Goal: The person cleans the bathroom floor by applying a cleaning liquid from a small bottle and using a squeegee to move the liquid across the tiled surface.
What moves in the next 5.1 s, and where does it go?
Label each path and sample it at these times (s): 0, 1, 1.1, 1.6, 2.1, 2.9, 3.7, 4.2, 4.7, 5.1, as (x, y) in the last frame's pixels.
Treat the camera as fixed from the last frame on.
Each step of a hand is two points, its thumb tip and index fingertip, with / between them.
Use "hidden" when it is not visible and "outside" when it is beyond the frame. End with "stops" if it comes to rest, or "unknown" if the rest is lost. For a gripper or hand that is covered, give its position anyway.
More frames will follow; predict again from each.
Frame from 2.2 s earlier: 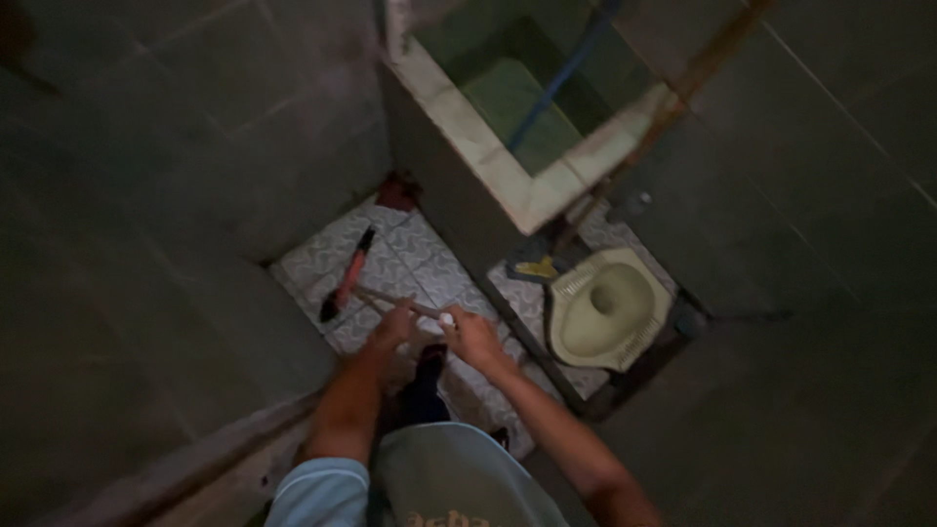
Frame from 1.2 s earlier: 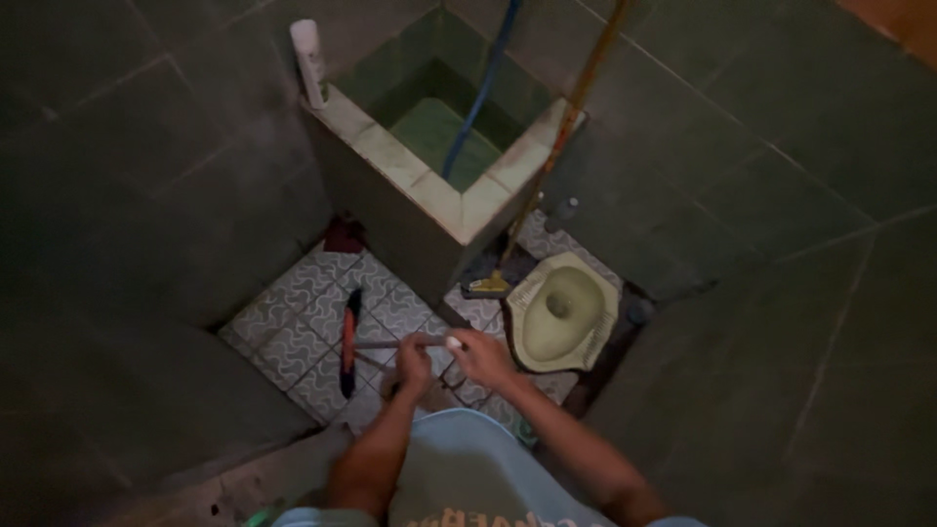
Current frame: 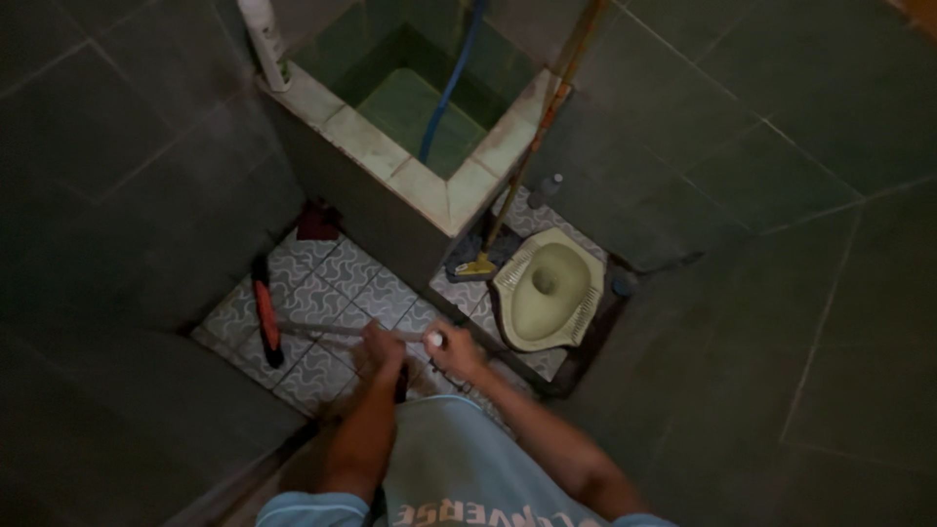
long-handled floor squeegee with orange and black head: (331, 329) (348, 335) (348, 341) (429, 328) (368, 359) (391, 319) (345, 298) (351, 338) (349, 388) (382, 348)
left hand: (395, 324)/(374, 311) (402, 327)/(386, 316) (401, 328)/(385, 318) (459, 332)/(462, 319) (422, 346)/(418, 345) (427, 327)/(429, 319) (388, 311)/(386, 295) (398, 334)/(395, 327) (399, 363)/(381, 353) (422, 332)/(422, 319)
right hand: (425, 341)/(428, 335) (437, 340)/(438, 333) (441, 342)/(442, 335) (483, 345)/(487, 340) (457, 379)/(460, 366) (462, 332)/(467, 324) (408, 312)/(410, 307) (431, 330)/(427, 322) (413, 347)/(411, 345) (439, 323)/(440, 316)

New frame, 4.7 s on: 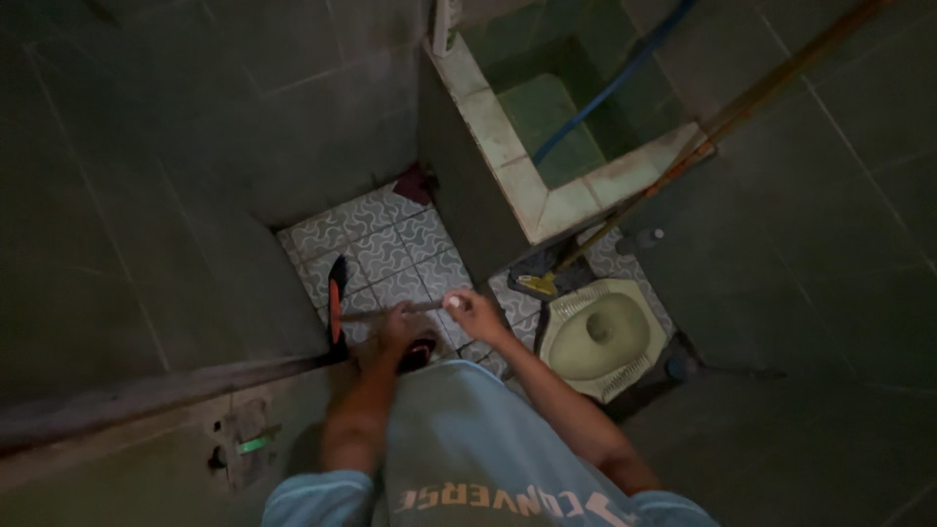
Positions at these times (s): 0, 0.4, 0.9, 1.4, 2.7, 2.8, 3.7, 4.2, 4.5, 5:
long-handled floor squeegee with orange and black head: (373, 313) (418, 290) (398, 281) (372, 276) (429, 272) (447, 275) (402, 263) (401, 250) (354, 245) (411, 269)
left hand: (424, 314)/(412, 297) (457, 294)/(463, 283) (446, 283)/(444, 270) (420, 277)/(402, 264) (481, 288)/(480, 279) (496, 291)/(494, 280) (452, 272)/(454, 258) (441, 269)/(447, 258) (399, 266)/(393, 252) (463, 293)/(461, 285)
right hand: (445, 303)/(444, 300) (480, 290)/(483, 285) (483, 276)/(485, 269) (451, 281)/(451, 272) (507, 291)/(510, 286) (520, 290)/(523, 286) (482, 276)/(485, 270) (475, 276)/(477, 267) (413, 283)/(418, 272) (486, 300)/(494, 297)

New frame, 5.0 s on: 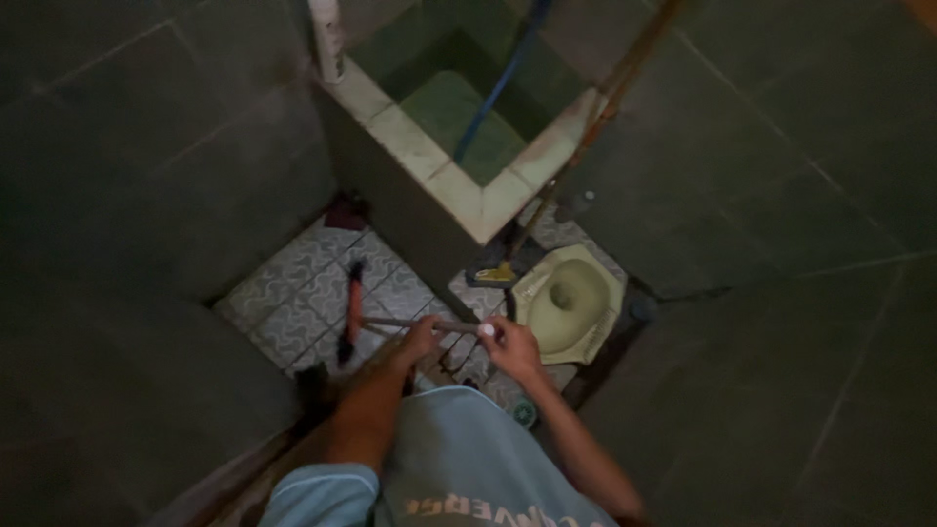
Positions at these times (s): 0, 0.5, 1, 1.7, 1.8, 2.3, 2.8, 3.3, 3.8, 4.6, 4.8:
long-handled floor squeegee with orange and black head: (395, 322) (369, 317) (347, 306) (417, 319) (395, 313) (361, 315) (399, 321) (345, 297) (408, 302) (375, 303) (409, 316)
left hand: (451, 327)/(447, 320) (433, 328)/(433, 320) (407, 329)/(402, 319) (460, 328)/(469, 322) (440, 324)/(442, 318) (421, 326)/(419, 317) (451, 330)/(455, 318) (402, 302)/(399, 290) (442, 306)/(446, 295) (431, 306)/(426, 282) (455, 326)/(454, 323)
right hand: (481, 332)/(487, 326) (480, 318)/(483, 311) (433, 340)/(438, 326) (488, 325)/(498, 318) (474, 325)/(484, 315) (460, 331)/(462, 323) (474, 326)/(488, 324) (437, 319)/(445, 312) (473, 300)/(483, 296) (462, 317)/(469, 308) (483, 315)/(485, 303)

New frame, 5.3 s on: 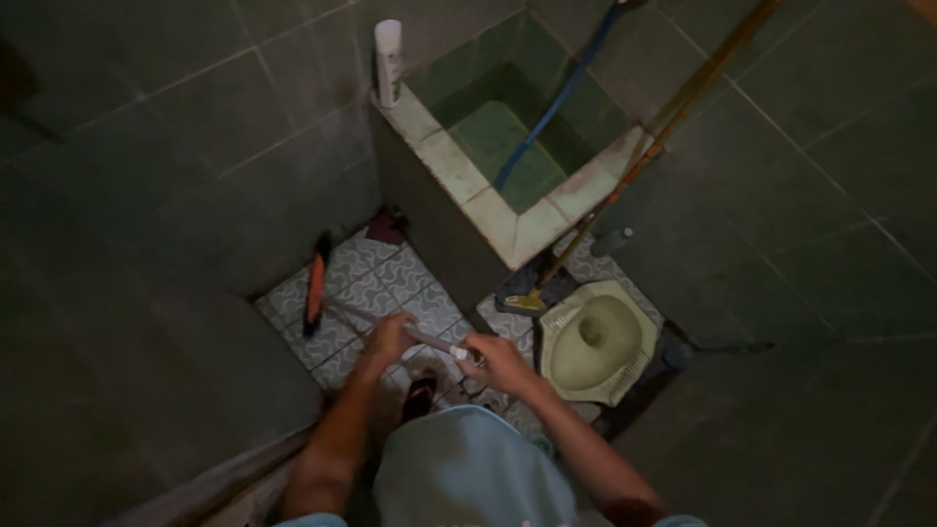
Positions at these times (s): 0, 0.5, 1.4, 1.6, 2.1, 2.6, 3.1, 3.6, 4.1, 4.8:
long-handled floor squeegee with orange and black head: (363, 315) (409, 341) (367, 326) (399, 340) (375, 329) (345, 336) (433, 344) (348, 313) (422, 322) (337, 309)
left hand: (419, 342)/(414, 325) (455, 344)/(459, 337) (416, 335)/(420, 325) (448, 343)/(453, 337) (411, 342)/(413, 332) (406, 335)/(403, 331) (478, 345)/(480, 337) (399, 339)/(398, 333) (465, 342)/(463, 339) (386, 325)/(390, 314)
right hand: (460, 363)/(463, 352) (477, 341)/(479, 334) (450, 348)/(448, 340) (488, 337)/(486, 334) (463, 374)/(462, 370) (454, 345)/(464, 343) (512, 345)/(516, 336) (437, 348)/(443, 340) (492, 354)/(497, 347) (418, 347)/(423, 340)

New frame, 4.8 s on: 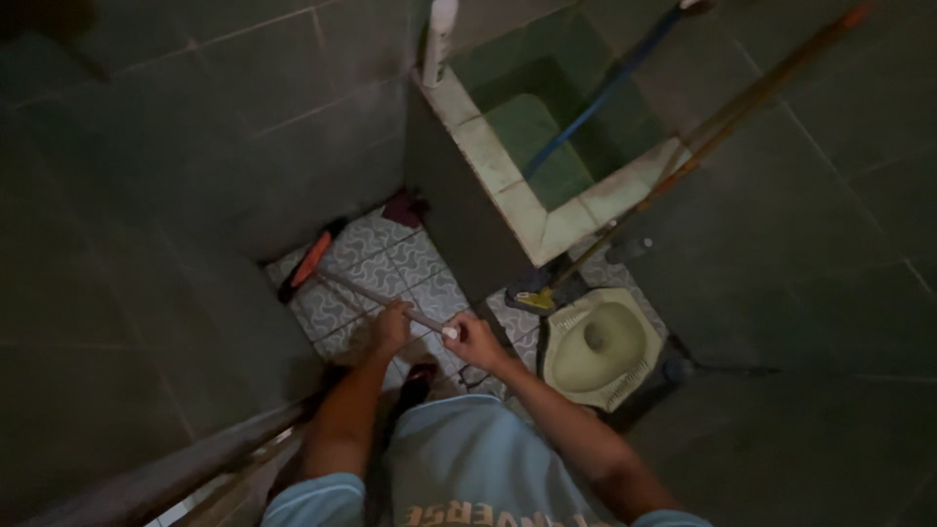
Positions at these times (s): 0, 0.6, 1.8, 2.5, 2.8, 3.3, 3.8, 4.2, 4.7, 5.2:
long-handled floor squeegee with orange and black head: (366, 291) (440, 329) (377, 305) (465, 334) (447, 332) (398, 337) (428, 329) (494, 387) (440, 362) (398, 347)
left hand: (411, 312)/(415, 301) (487, 346)/(485, 337) (423, 329)/(419, 323) (490, 365)/(496, 361) (475, 361)/(479, 357) (427, 357)/(421, 348) (464, 348)/(462, 332) (499, 400)/(502, 398) (467, 380)/(468, 377) (426, 363)/(429, 358)
right hand: (445, 338)/(450, 331) (528, 346)/(523, 342) (448, 340)/(454, 325) (529, 396)/(527, 379) (531, 395)/(525, 378) (453, 387)/(446, 366) (495, 375)/(492, 358) (547, 417)/(550, 408) (524, 407)/(519, 394) (461, 393)/(453, 375)

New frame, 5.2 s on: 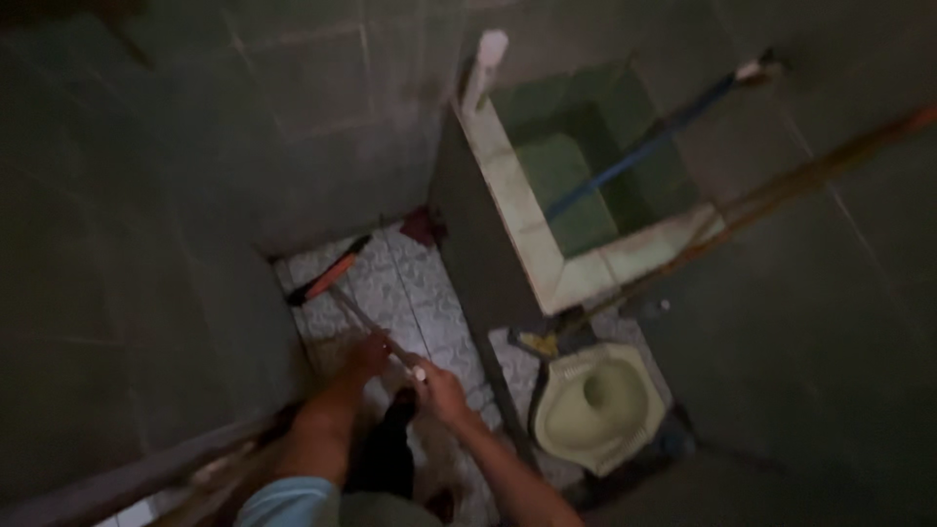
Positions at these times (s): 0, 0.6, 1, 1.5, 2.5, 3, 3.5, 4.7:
long-handled floor squeegee with orange and black head: (363, 318) (447, 309) (390, 287) (376, 273) (380, 265) (369, 248) (431, 295) (437, 316)
left hand: (389, 341)/(393, 336) (462, 337)/(470, 332) (421, 318)/(420, 316) (411, 297)/(414, 291) (403, 303)/(404, 301) (404, 290)/(404, 287) (463, 314)/(468, 317) (450, 310)/(455, 318)
right hand: (414, 376)/(411, 357) (520, 358)/(520, 345) (476, 352)/(477, 336) (448, 319)/(442, 300) (448, 331)/(449, 313) (425, 300)/(423, 288) (485, 346)/(493, 336) (474, 347)/(477, 338)

